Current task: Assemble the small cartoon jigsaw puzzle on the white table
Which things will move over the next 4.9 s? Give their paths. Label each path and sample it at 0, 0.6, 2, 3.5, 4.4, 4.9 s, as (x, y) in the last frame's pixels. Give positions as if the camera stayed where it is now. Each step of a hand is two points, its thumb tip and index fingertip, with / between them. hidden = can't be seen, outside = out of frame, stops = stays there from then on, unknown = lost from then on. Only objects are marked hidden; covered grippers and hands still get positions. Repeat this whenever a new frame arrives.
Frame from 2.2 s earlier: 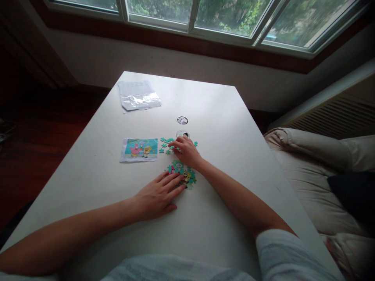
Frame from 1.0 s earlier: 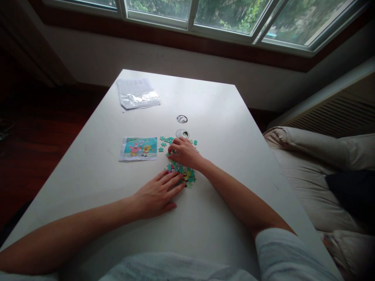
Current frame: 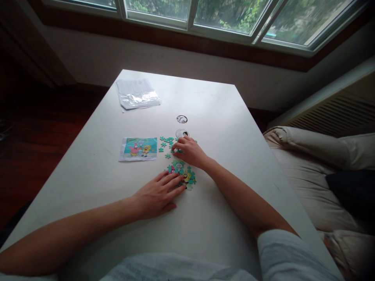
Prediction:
small turquoise puzzle piece: (176, 151) (176, 150) (169, 159) (172, 158) (170, 160) (180, 144)
right hand: (174, 154)/(173, 151) (176, 151)/(173, 152) (172, 160)/(170, 160) (174, 157)/(172, 157) (171, 160)/(171, 161) (181, 144)/(180, 144)

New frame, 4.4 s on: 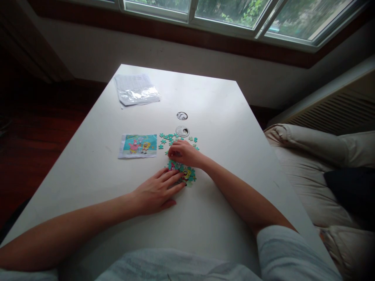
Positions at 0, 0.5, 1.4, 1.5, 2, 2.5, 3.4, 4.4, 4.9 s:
small turquoise puzzle piece: (170, 157) (180, 141) (201, 126) (200, 127) (198, 128) (197, 128) (192, 137) hidden hidden
small turquoise puzzle piece: hidden hidden hidden hidden hidden hidden (188, 145) (188, 147) (180, 148)
left hand: (176, 201)/(185, 185) (175, 195)/(185, 184) (169, 176)/(175, 169) (169, 176)/(175, 168) (173, 181)/(177, 169) (172, 180)/(177, 168) (173, 186)/(178, 166) (173, 194)/(184, 184) (173, 194)/(183, 184)
right hand: (171, 157)/(171, 158) (182, 141)/(180, 141) (202, 126)/(201, 128) (200, 127)/(199, 128) (199, 128)/(197, 129) (198, 128)/(197, 129) (194, 137)/(192, 137) (190, 150)/(188, 147) (183, 148)/(179, 147)

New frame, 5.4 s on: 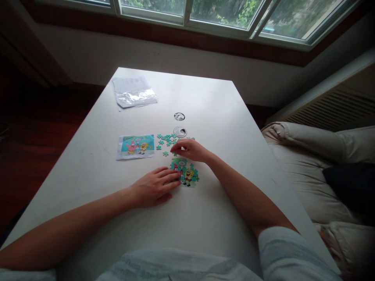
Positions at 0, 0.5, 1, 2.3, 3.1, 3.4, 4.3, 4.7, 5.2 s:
partly assembled cartoon jigsaw puzzle: (184, 172) (186, 174) (186, 174) (176, 171) stops
small turquoise puzzle piece: (174, 154) (170, 160) (171, 161) (180, 151) (180, 163) (180, 164) (181, 164) (181, 161) (178, 159)
left hand: (171, 195)/(181, 184) (172, 198)/(182, 187) (172, 197)/(182, 186) (170, 188)/(179, 179) stops
right hand: (175, 151)/(171, 153) (171, 157)/(168, 160) (172, 158)/(168, 161) (182, 149)/(177, 150) (183, 163)/(182, 164) (183, 164)/(182, 165) (182, 166)/(182, 165) (184, 161)/(183, 162) (183, 158)/(177, 160)

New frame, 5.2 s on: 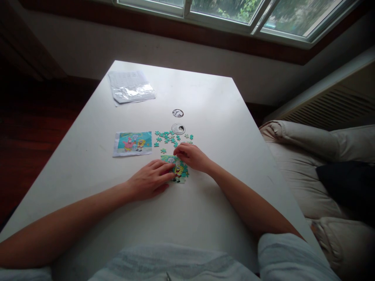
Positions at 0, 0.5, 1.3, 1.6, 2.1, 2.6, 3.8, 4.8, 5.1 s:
right hand: (181, 155)/(175, 157) (181, 155)/(174, 156) (181, 157)/(178, 157) (179, 159)/(178, 157) (179, 159)/(179, 157) (180, 159)/(179, 158) (193, 142)/(190, 142) stops

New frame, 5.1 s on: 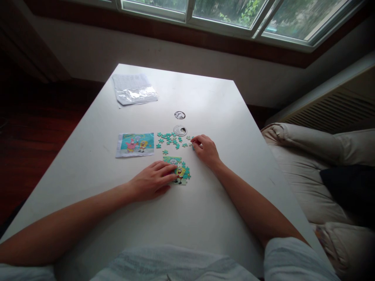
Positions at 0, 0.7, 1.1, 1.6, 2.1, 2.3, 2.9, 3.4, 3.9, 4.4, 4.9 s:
small turquoise puzzle piece: (161, 140) (161, 140) (162, 141) (168, 144) (183, 150) (184, 153) (178, 159) (179, 159) hidden hidden hidden
left hand: (168, 186)/(178, 178) (169, 184)/(179, 176) (168, 185)/(178, 176) (168, 184)/(178, 176) (168, 183)/(178, 176) (168, 183)/(178, 177) (168, 181)/(177, 174) (168, 181)/(177, 174) (167, 179)/(176, 174) (171, 183)/(178, 167) (174, 184)/(180, 167)
right hand: (195, 143)/(191, 143) (165, 144)/(163, 141) (164, 142)/(162, 139) (172, 147)/(168, 144) (184, 151)/(185, 149) (184, 153)/(183, 148) (181, 159)/(179, 160) (179, 158)/(179, 159) (184, 154)/(180, 156) (203, 136)/(200, 136) (197, 137)/(195, 138)

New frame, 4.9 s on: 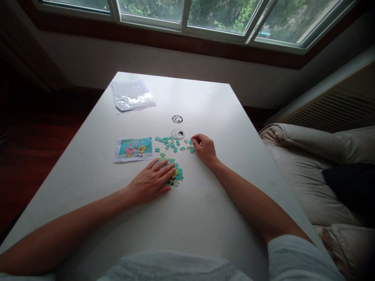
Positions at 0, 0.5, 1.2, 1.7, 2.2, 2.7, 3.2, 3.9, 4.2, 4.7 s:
partly assembled cartoon jigsaw puzzle: (169, 172) (171, 171) (174, 174) (173, 173) (173, 169) (175, 170) (176, 170) (180, 170) stops
small turquoise puzzle piece: (182, 148) (181, 148) (180, 147) (181, 148) (180, 149) (174, 154) stops
left hand: (171, 188)/(177, 171) (173, 191)/(180, 171) (172, 197)/(175, 195) (173, 202)/(176, 200) (172, 206)/(181, 197) (172, 210)/(181, 199) (162, 180)/(166, 171) (163, 181)/(169, 172) stops
right hand: (194, 140)/(192, 141) (181, 145)/(178, 140) (182, 149)/(180, 146) (183, 148)/(181, 147) (181, 147)/(178, 147) (175, 153)/(177, 153) (176, 152)/(178, 153) (177, 151)/(179, 152) (177, 151)/(179, 150) (178, 151)/(176, 149)

